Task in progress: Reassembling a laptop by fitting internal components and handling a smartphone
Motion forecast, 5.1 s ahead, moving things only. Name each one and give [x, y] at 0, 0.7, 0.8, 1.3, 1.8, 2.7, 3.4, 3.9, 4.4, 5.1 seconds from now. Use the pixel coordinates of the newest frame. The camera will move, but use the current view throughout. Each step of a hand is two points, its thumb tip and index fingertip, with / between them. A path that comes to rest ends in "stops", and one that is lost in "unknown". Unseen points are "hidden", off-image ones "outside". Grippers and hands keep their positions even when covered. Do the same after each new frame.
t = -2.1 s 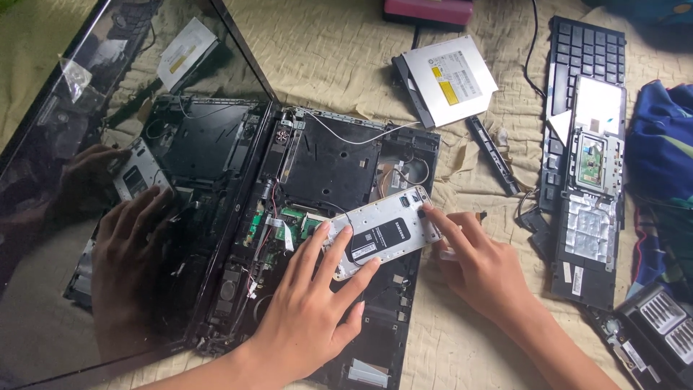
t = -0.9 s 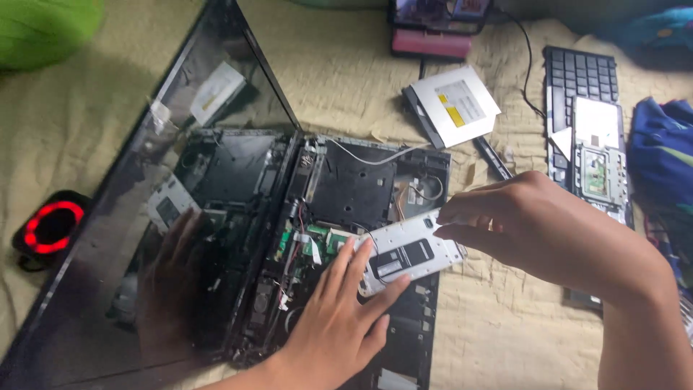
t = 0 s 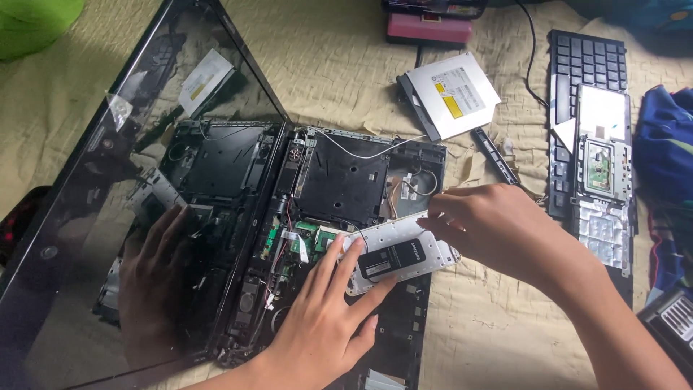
right hand: [426, 226]/[432, 223] [422, 230]/[424, 223] [424, 229]/[426, 222] [425, 228]/[424, 218] [424, 225]/[422, 215] [427, 221]/[423, 216] [425, 219]/[423, 215] [425, 220]/[422, 214] [427, 219]/[420, 214] [430, 212]/[422, 208]

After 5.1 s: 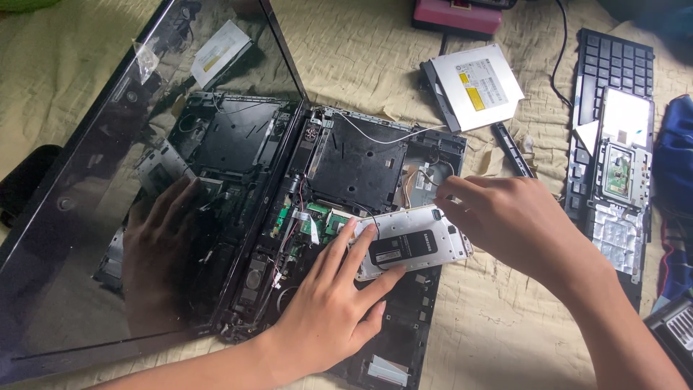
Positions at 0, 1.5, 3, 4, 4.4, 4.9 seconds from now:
right hand: [448, 204]/[440, 199] [439, 200]/[436, 192] [440, 207]/[420, 185] stops

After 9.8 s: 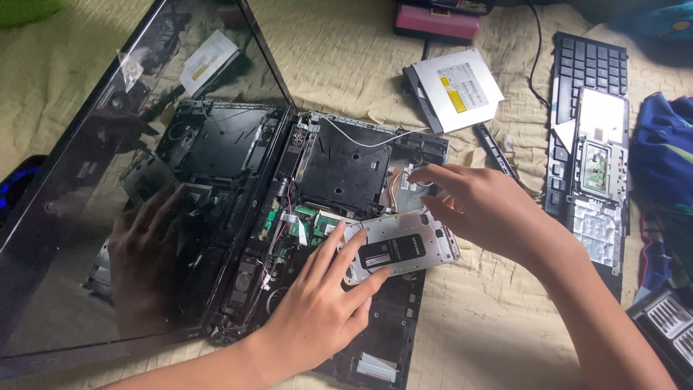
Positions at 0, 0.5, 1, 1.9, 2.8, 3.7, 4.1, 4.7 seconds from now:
right hand: [427, 206]/[411, 181] [427, 205]/[411, 180] [427, 205]/[411, 182] [422, 198]/[413, 189] [423, 205]/[389, 184] [439, 212]/[425, 199] [436, 216]/[411, 182] [432, 210]/[419, 200]

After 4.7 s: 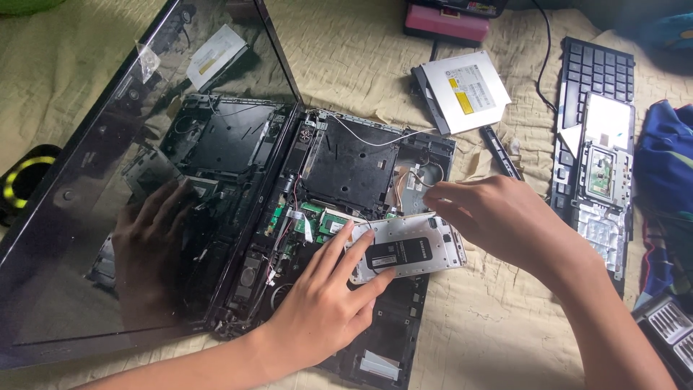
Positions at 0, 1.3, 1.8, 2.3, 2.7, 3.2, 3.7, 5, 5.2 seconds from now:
right hand: [438, 211]/[425, 201] [438, 216]/[410, 193] [429, 212]/[417, 193] [434, 211]/[416, 190] [436, 211]/[417, 191] [435, 213]/[416, 190] [434, 214]/[415, 191] [433, 212]/[409, 189] [438, 218]/[415, 198]

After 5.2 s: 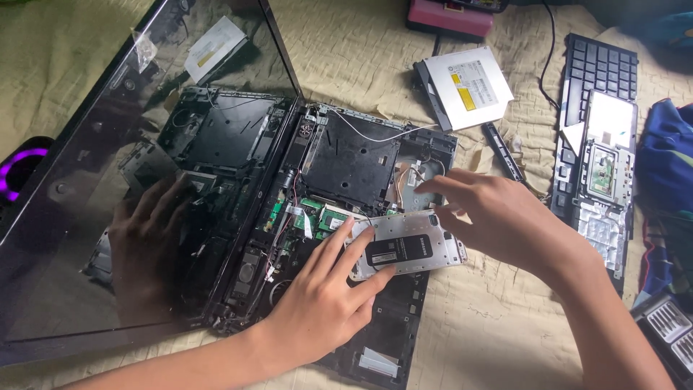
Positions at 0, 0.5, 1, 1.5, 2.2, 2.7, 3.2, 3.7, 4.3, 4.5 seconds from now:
left hand: [368, 292]/[390, 271] [366, 291]/[390, 270] [369, 291]/[391, 271] [369, 292]/[391, 270] [369, 293]/[396, 263] [381, 304]/[403, 263] [389, 309]/[395, 255] [375, 287]/[363, 233] [353, 265]/[354, 248] [375, 278]/[360, 240]
right hand: [439, 214]/[416, 194] [442, 213]/[428, 198] [432, 210]/[416, 184] [435, 205]/[417, 178] [444, 214]/[431, 207] [443, 217]/[432, 209] [443, 224]/[425, 207] [456, 222]/[430, 190] [481, 348]/[450, 296] [493, 347]/[467, 299]

